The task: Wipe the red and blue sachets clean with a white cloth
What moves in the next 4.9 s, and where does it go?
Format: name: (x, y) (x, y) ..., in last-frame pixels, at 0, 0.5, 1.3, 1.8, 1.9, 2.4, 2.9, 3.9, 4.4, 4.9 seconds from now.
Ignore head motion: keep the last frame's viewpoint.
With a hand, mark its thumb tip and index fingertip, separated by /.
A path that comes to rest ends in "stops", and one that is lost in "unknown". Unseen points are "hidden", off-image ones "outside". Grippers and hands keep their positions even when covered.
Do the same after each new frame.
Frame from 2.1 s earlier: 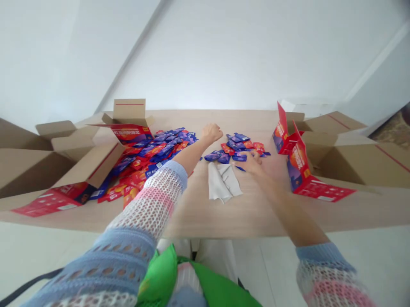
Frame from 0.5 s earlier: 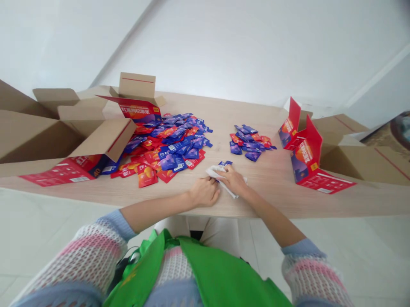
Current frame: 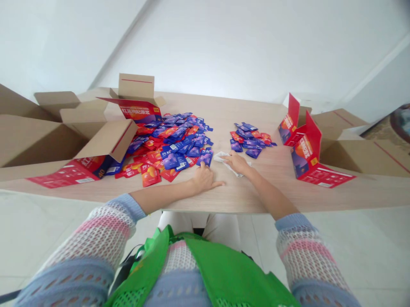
white cloth: (228, 163) (215, 165) (227, 159) (215, 166) (218, 162) (234, 154) (221, 168) (219, 169) (236, 160) (218, 169)
blue sachet: (206, 158) (213, 159) (210, 159) (218, 164) (216, 165) (218, 163) (218, 163) (221, 157) stops
left hand: (226, 185)/(211, 172) (217, 174)/(212, 171) (215, 174)/(210, 172) (211, 179)/(215, 172) (211, 177)/(215, 172) (206, 175)/(214, 173) (205, 170)/(213, 171) (208, 170)/(214, 169) stops
right hand: (226, 161)/(222, 156) (215, 166)/(211, 160) (223, 156)/(223, 153) (212, 165)/(212, 162) (216, 160)/(217, 159) (231, 146)/(233, 139) (220, 156)/(217, 155) (214, 161)/(211, 157) (231, 151)/(232, 145) (214, 161)/(211, 157)

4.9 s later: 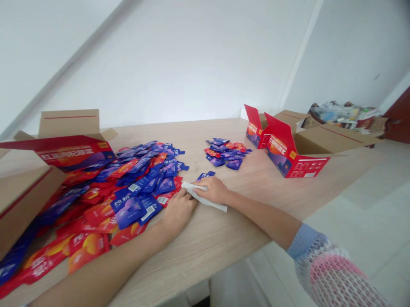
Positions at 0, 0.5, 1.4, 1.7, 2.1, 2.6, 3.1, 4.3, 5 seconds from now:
white cloth: (204, 198) (221, 175) (202, 187) (214, 173) (202, 186) (207, 178) (207, 181) (207, 191) (213, 181)
blue sachet: (201, 182) (204, 184) (196, 189) (197, 180) (195, 187) (195, 185) (201, 188) (198, 191) (193, 178)
left hand: (193, 205)/(197, 202) (192, 203)/(200, 197) (191, 203)/(199, 197) (187, 198)/(191, 197) (191, 200)/(198, 192) (193, 198)/(195, 195) (193, 200)/(202, 195) (192, 201)/(203, 192) (190, 190)/(189, 187)
right hand: (195, 190)/(190, 185) (215, 170)/(218, 163) (196, 186)/(198, 178) (209, 172)/(213, 164) (200, 185)/(196, 179) (204, 175)/(203, 169) (206, 175)/(205, 167) (199, 187)/(197, 180) (207, 173)/(206, 169)

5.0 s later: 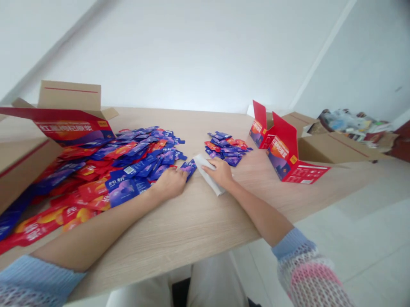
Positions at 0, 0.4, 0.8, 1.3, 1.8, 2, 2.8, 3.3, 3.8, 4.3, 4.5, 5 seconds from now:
white cloth: (208, 174) (205, 174) (193, 182) (211, 173) (198, 190) (200, 190) (208, 178) (211, 178) (204, 180) (206, 180) (223, 170) (195, 197)
blue sachet: (189, 168) (183, 163) (184, 184) (191, 179) (189, 182) (189, 179) (191, 183) (193, 181) (191, 185) (191, 185) (195, 184) (189, 185)
left hand: (185, 179)/(184, 176) (186, 173)/(182, 172) (179, 178)/(186, 178) (182, 179)/(189, 175) (183, 181)/(185, 169) (184, 182)/(189, 171) (185, 183)/(193, 176) (185, 183)/(190, 174) (186, 185)/(192, 180) (184, 187)/(193, 183) (185, 187)/(192, 184) (182, 179)/(181, 175)
right hand: (203, 166)/(203, 161) (201, 169)/(200, 161) (188, 181)/(180, 168) (208, 165)/(198, 162) (193, 182)/(181, 180) (192, 185)/(183, 185) (201, 170)/(199, 160) (203, 171)/(202, 166) (198, 172)/(203, 151) (201, 172)/(203, 161) (217, 162)/(224, 154) (183, 188)/(182, 178)

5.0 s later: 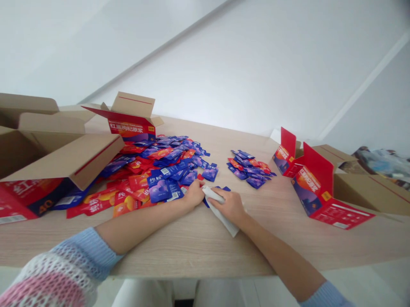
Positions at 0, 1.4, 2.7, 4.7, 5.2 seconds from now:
white cloth: (220, 210) (226, 197) (221, 193) (242, 186) (257, 178)
blue sachet: (213, 197) (215, 195) (227, 213) hidden hidden
left hand: (207, 189)/(206, 185) (214, 187)/(206, 183) (220, 204)/(218, 199) (155, 145)/(147, 137) (228, 175)/(227, 173)
right hand: (210, 198)/(210, 188) (219, 188)/(218, 183) (219, 188)/(219, 184) (241, 177)/(242, 173) (260, 170)/(262, 167)

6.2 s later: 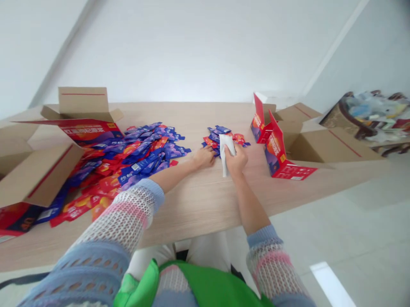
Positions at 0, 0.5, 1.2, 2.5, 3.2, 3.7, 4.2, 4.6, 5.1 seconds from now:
white cloth: (225, 152) (223, 154) (195, 180) (194, 174) (213, 170) (198, 177) (220, 168) (203, 177) (209, 181)
blue sachet: (213, 153) (201, 170) (194, 167) (191, 175) (197, 171) (193, 175) (197, 171) (192, 175) (197, 180)
left hand: (213, 158)/(213, 154) (194, 173)/(202, 176) (187, 184)/(188, 187) (184, 187)/(189, 185) (187, 189)/(189, 188) (187, 190)/(190, 186) (186, 189)/(190, 185) (187, 188)/(190, 186) (189, 189)/(193, 187)
right hand: (227, 146)/(231, 142) (224, 148)/(227, 144) (187, 177)/(191, 170) (189, 169)/(191, 167) (207, 163)/(208, 154) (192, 169)/(196, 168) (214, 157)/(218, 157) (195, 167)/(200, 169) (197, 177)/(202, 178)

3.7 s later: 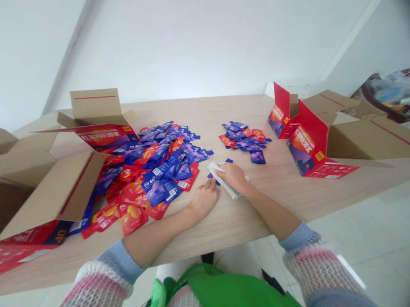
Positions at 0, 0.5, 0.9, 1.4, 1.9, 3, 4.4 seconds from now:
white cloth: (222, 179) (243, 168) (227, 178) (235, 182) (239, 186) (226, 181) (224, 175)
right hand: (216, 170)/(218, 169) (237, 157)/(240, 156) (218, 169)/(222, 170) (222, 179)/(226, 179) (229, 186)/(234, 186) (215, 178)/(216, 176) (217, 168)/(222, 168)

